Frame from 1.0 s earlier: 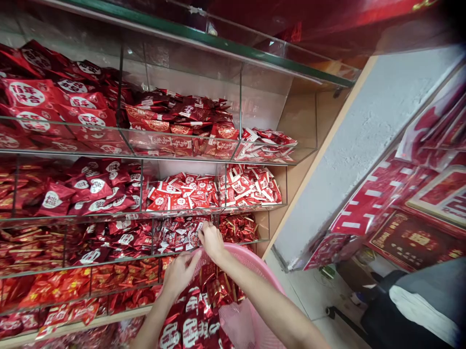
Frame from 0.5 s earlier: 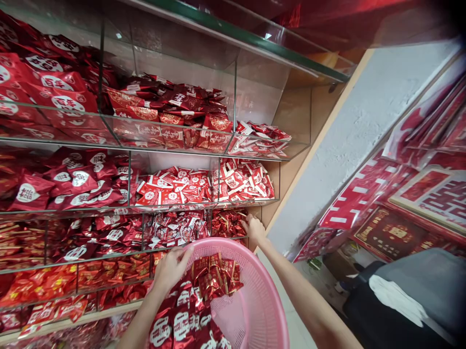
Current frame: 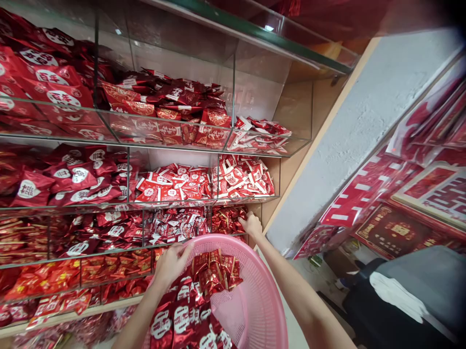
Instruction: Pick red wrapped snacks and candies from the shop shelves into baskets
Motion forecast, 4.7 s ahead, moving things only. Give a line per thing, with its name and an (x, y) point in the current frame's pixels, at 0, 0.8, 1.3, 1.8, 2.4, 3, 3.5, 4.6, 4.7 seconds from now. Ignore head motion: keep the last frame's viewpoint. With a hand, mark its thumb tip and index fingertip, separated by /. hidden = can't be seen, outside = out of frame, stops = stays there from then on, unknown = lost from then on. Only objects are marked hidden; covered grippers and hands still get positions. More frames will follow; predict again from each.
pink plastic basket: (217, 303) (215, 308) hidden hidden (213, 312) stops
red and gold wrapped candies: (241, 222) (225, 240) (206, 260) (217, 251) (235, 267) (236, 267) (236, 266) hidden hidden
right hand: (240, 218)/(246, 217) (235, 235)/(234, 240) (210, 251)/(212, 259) (224, 243)/(226, 250) (243, 269)/(245, 268) (245, 265)/(245, 266) (246, 263)/(246, 263) (215, 246)/(214, 245) (212, 249)/(211, 247)

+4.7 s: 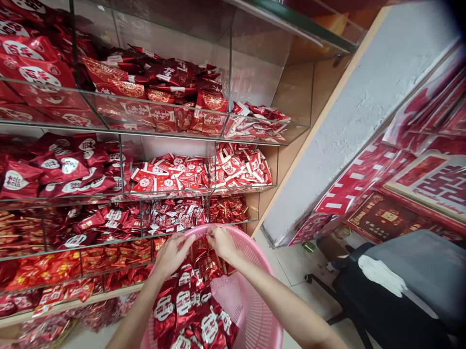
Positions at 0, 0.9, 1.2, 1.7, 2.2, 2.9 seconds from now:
red and gold wrapped candies: hidden hidden (239, 212) (235, 215) (210, 238) (194, 246)
right hand: (210, 237)/(209, 235) (237, 219)/(239, 209) (239, 214)/(239, 208) (237, 214)/(239, 213) (215, 239)/(212, 229) (203, 247)/(195, 234)

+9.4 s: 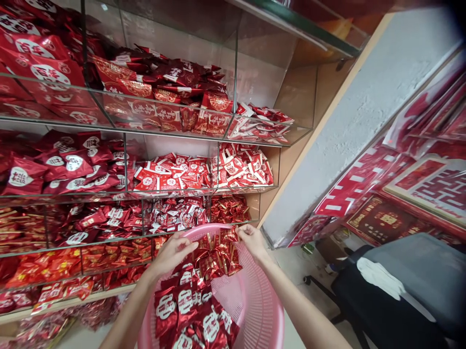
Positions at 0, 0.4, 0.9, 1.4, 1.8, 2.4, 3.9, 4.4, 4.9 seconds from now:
pink plastic basket: (213, 294) (212, 294) (214, 289) (215, 284) (215, 284) hidden (211, 295) stops
red and gold wrapped candies: hidden hidden hidden (227, 210) (235, 213) (222, 238) (234, 257) stops
right hand: (236, 229)/(240, 234) (221, 233)/(226, 238) (237, 212)/(238, 214) (223, 205)/(228, 208) (238, 210)/(242, 213) (233, 235)/(235, 236) (240, 250)/(242, 252) (237, 260)/(238, 257) unknown

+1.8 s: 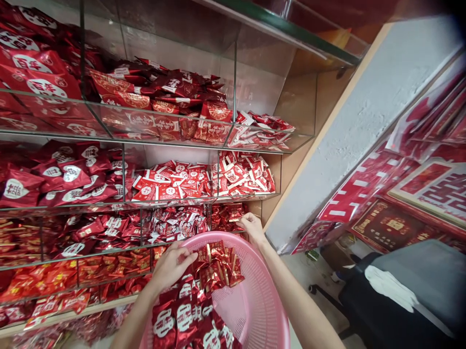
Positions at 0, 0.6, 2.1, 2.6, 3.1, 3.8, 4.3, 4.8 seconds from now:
pink plastic basket: (216, 301) hidden (212, 313) (212, 314) (213, 315) (212, 312) stops
red and gold wrapped candies: (236, 222) (223, 250) (235, 270) (233, 273) (233, 271) (233, 268) hidden hidden
right hand: (239, 219)/(243, 221) (234, 246)/(237, 247) (242, 263)/(244, 265) (239, 273)/(240, 269) unknown

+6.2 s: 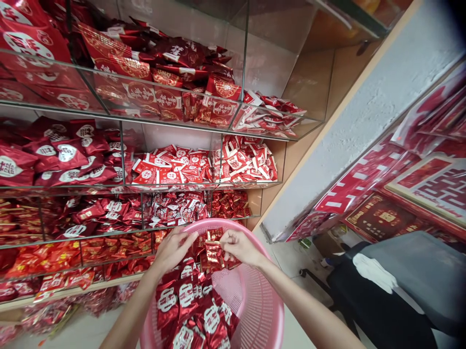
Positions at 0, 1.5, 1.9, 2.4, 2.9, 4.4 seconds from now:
red and gold wrapped candies: hidden hidden (227, 204) (231, 208) (202, 237) (203, 238)
right hand: (220, 245)/(222, 245) (220, 209)/(224, 198) (226, 205)/(225, 200) (236, 205)/(234, 209) (211, 238)/(213, 241) (209, 236)/(214, 242)

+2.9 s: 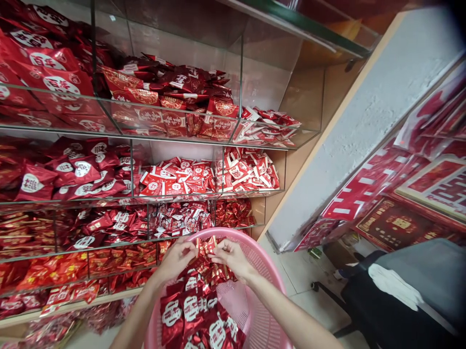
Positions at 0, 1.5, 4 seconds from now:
left hand: (198, 249)/(195, 257) (195, 245)/(199, 248) (197, 242)/(199, 244)

